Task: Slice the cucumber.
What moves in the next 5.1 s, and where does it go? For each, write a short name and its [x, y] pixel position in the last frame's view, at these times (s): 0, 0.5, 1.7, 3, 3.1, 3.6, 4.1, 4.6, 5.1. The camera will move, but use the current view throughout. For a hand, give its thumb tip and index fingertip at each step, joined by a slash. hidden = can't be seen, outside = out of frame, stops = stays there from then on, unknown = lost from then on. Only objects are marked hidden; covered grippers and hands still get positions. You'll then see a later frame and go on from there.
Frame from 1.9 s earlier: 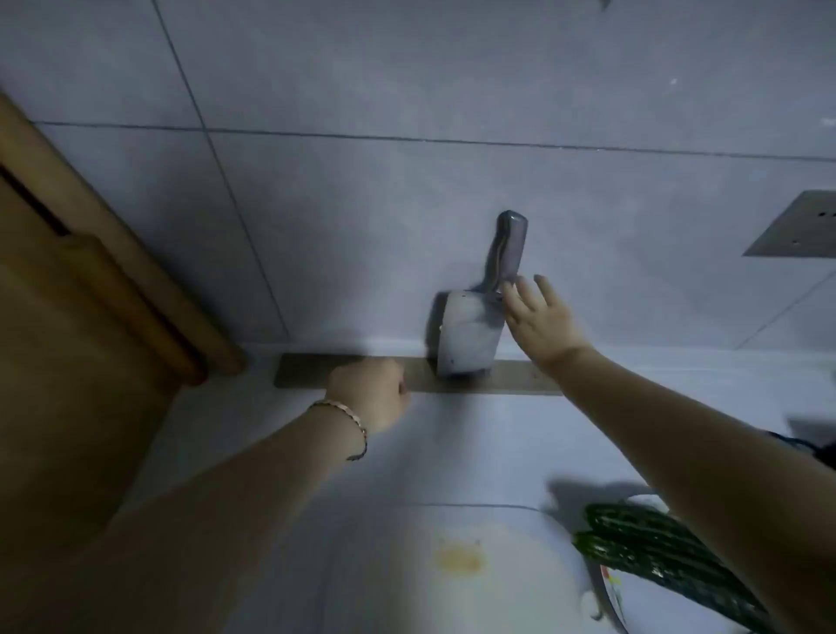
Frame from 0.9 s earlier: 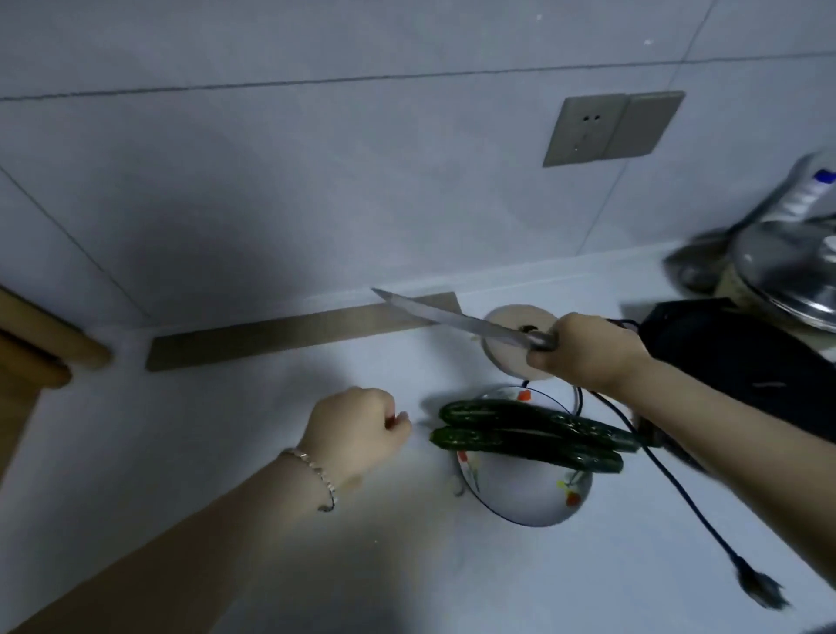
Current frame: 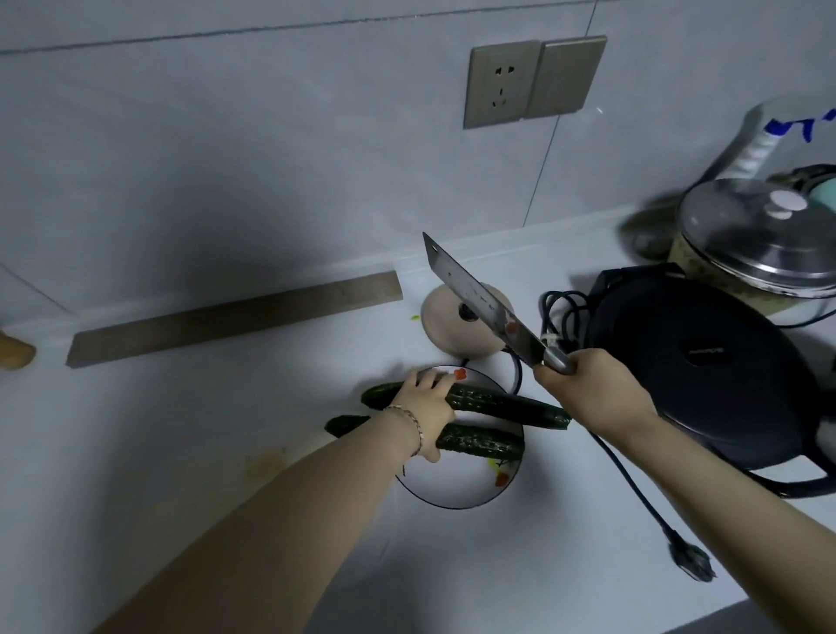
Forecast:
steel kitchen cleaver: [496, 311] [409, 316] [333, 450] [339, 490] [348, 478] [348, 466] [372, 466] [347, 472] [345, 470]
straighter dark green cucumber: [428, 435] [281, 496] [225, 552] [220, 547] [223, 547] [207, 556] [207, 556] [207, 556] [221, 565]
curved dark green cucumber: [468, 397] [304, 433] [200, 480] stops
cucumber end piece: hidden hidden hidden hidden hidden [306, 436] [334, 414] [355, 397] [355, 397]
left hand: [434, 447]/[446, 414] [275, 553]/[276, 500] [244, 548]/[255, 491] [270, 511]/[269, 475] [271, 515]/[270, 482] [282, 420]/[281, 411] [343, 425]/[332, 425] [268, 358]/[273, 361] [264, 538]/[269, 484]
right hand: [541, 367]/[571, 393] [455, 366]/[484, 395] [372, 496]/[387, 524] [366, 541]/[381, 573] [365, 528]/[375, 558] [386, 484]/[403, 484] [438, 556]/[428, 488] [388, 500]/[414, 518] [383, 524]/[397, 549]

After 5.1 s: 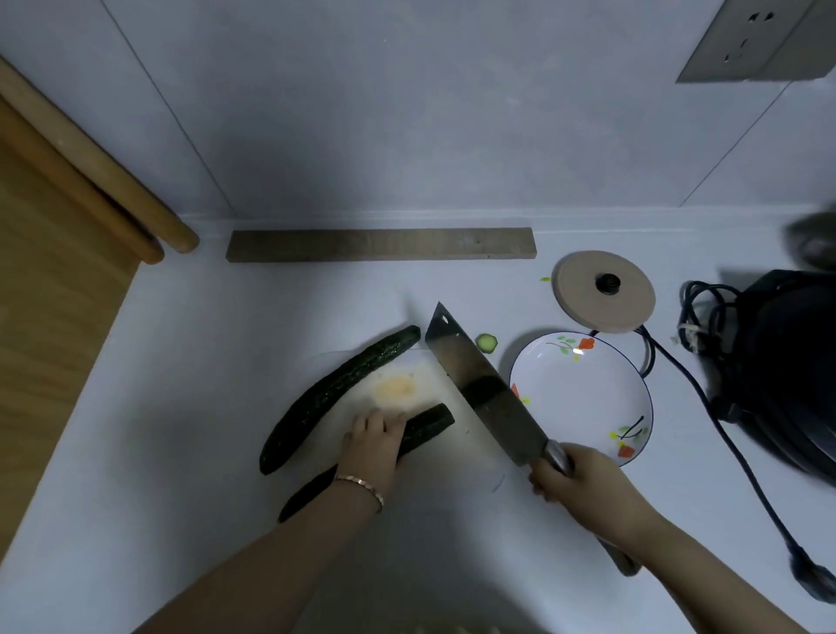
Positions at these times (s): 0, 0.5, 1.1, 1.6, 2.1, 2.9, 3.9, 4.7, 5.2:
steel kitchen cleaver: [498, 405] [474, 433] [463, 437] [456, 436] [468, 424] [454, 435] [459, 429] [441, 430] [453, 430]
straighter dark green cucumber: [366, 459] [361, 487] [360, 489] [360, 490] [362, 490] [357, 491] stops
left hand: [395, 447]/[400, 402] [407, 457]/[413, 421] [407, 457]/[411, 423] [409, 460]/[410, 427] [405, 458]/[411, 429] [406, 460]/[410, 426] [408, 456]/[418, 415] [416, 523]/[427, 467] [405, 457]/[414, 422]
right hand: [533, 462]/[545, 487] [512, 448]/[528, 504] [496, 452]/[511, 508] [495, 448]/[510, 491] [501, 449]/[516, 503] [485, 458]/[515, 505] [491, 452]/[517, 499] [479, 455]/[509, 498] [488, 453]/[518, 499]

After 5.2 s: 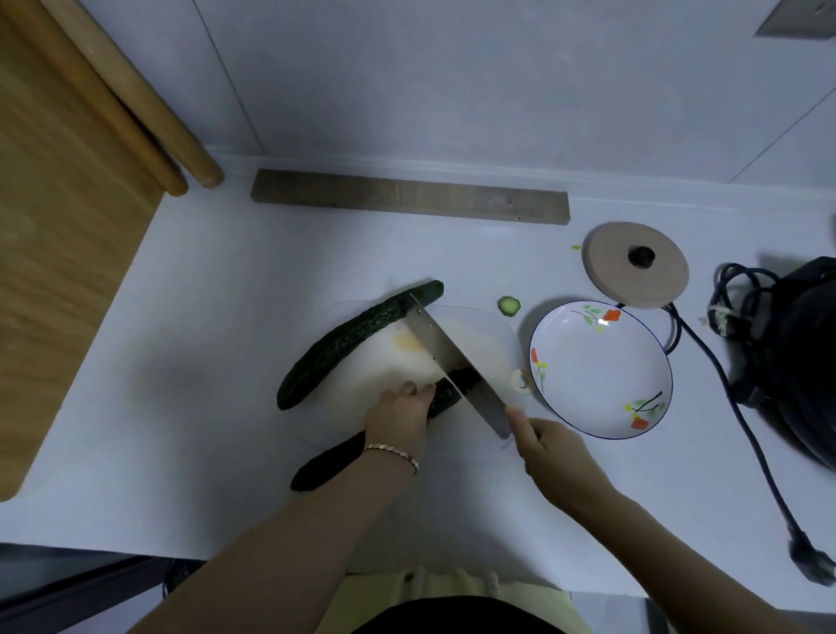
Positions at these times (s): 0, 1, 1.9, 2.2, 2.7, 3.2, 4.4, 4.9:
steel kitchen cleaver: [472, 383] [454, 381] [460, 377] [447, 370] [466, 372] [465, 377] [479, 368] [496, 392]
straighter dark green cucumber: [372, 438] [373, 434] [377, 431] [377, 432] [376, 430] [374, 430] [436, 395] [436, 395]
bunch of round cucumber slices: hidden [463, 359] [463, 359] [463, 359] [463, 359] [463, 359] [478, 356] [512, 368]
left hand: [419, 407]/[430, 375] [429, 413]/[432, 377] [431, 407]/[430, 377] [431, 406]/[431, 381] [428, 405]/[432, 380] [427, 403]/[429, 378] [449, 365]/[451, 337] [500, 390]/[491, 346]
right hand: [505, 407]/[530, 453] [485, 410]/[516, 453] [496, 409]/[532, 446] [482, 402]/[517, 440] [501, 397]/[529, 436] [501, 405]/[534, 444] [517, 396]/[544, 428] [510, 403]/[546, 403]

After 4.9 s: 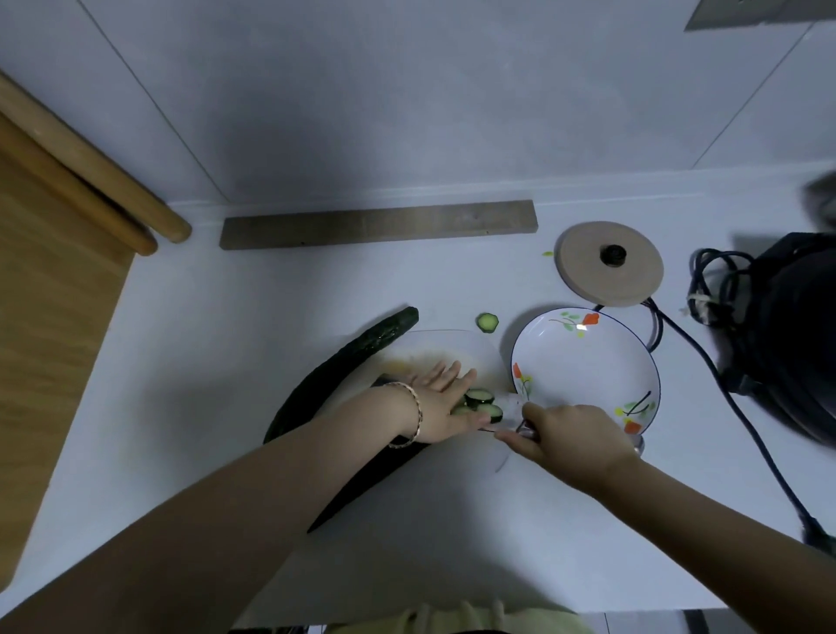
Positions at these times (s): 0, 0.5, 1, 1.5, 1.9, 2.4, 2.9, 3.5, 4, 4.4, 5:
steel kitchen cleaver: [478, 418] [484, 411] [480, 410] [486, 419] [483, 410] [447, 432] [476, 406] [445, 414] [440, 416] [436, 415] [441, 410]
straighter dark green cucumber: [364, 481] [364, 481] [364, 481] [364, 481] [412, 437] [321, 503] [348, 477] stops
bunch of round cucumber slices: [478, 403] [493, 383] [485, 370] [443, 389] stops
left hand: [482, 415]/[471, 368] [477, 381]/[468, 341] [494, 388]/[488, 340] [451, 344]/[453, 320] [403, 416]/[391, 394] [389, 451]/[385, 421] [411, 428]/[413, 396] [415, 425]/[410, 415] stops
right hand: [492, 429]/[530, 423] [505, 428]/[533, 413] [496, 419]/[539, 429] [522, 434]/[567, 435] [520, 425]/[549, 466] [483, 442]/[521, 479] [513, 421]/[542, 469] [484, 428]/[531, 463] [478, 433]/[525, 469] [475, 442]/[514, 479] [480, 427]/[517, 467]

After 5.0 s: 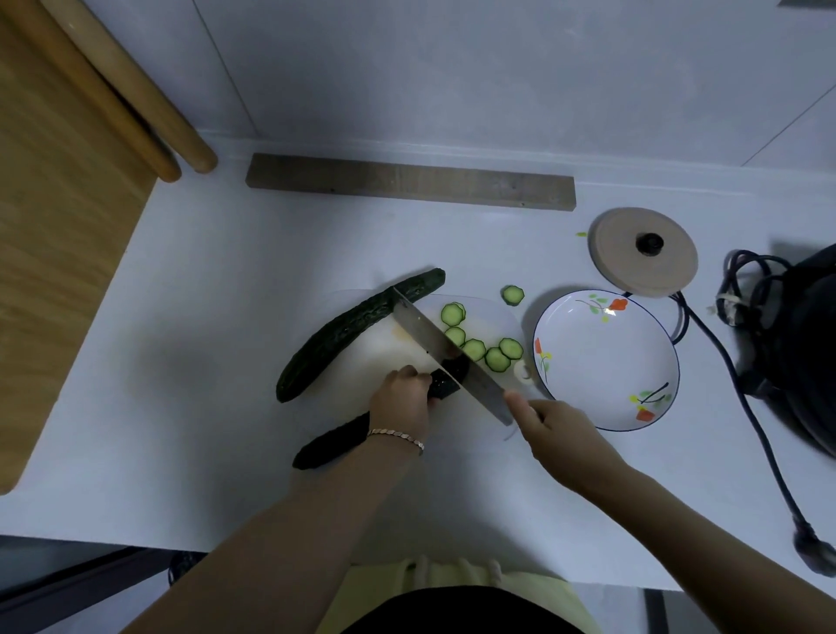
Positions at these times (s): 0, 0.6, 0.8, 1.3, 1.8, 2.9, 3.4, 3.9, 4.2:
steel kitchen cleaver: [465, 371] [466, 385] [467, 378] [460, 372] [467, 375] [463, 379] [459, 373] [447, 374] [461, 367]
left hand: [432, 388]/[425, 380] [432, 391]/[427, 382] [427, 389]/[429, 372] [430, 389]/[425, 377] [432, 388]/[427, 375] [430, 406]/[424, 393] [429, 387]/[425, 376] [428, 423]/[425, 409] [422, 392]/[427, 373]
right hand: [503, 393]/[536, 435] [502, 412]/[537, 450] [500, 404]/[525, 444] [497, 395]/[525, 435] [511, 402]/[544, 443] [497, 406]/[520, 446] [496, 395]/[529, 435] [479, 396]/[510, 434] [495, 392]/[515, 431]

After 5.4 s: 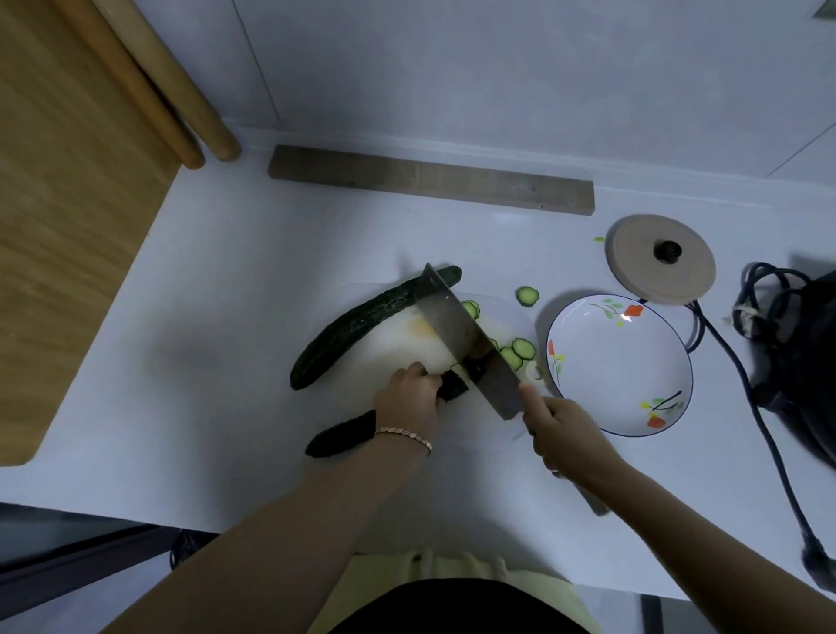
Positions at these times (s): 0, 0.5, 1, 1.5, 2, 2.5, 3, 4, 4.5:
steel kitchen cleaver: [481, 358] [467, 370] [474, 371] [480, 364] [473, 376] [485, 363] [475, 376] [480, 364] [474, 385]
right hand: [515, 384]/[537, 432] [505, 392]/[538, 436] [506, 401]/[523, 449] [519, 385]/[543, 435] [510, 393]/[540, 437] [520, 387]/[545, 435] [517, 395]/[548, 436] [517, 389]/[547, 435] [514, 406]/[551, 449]

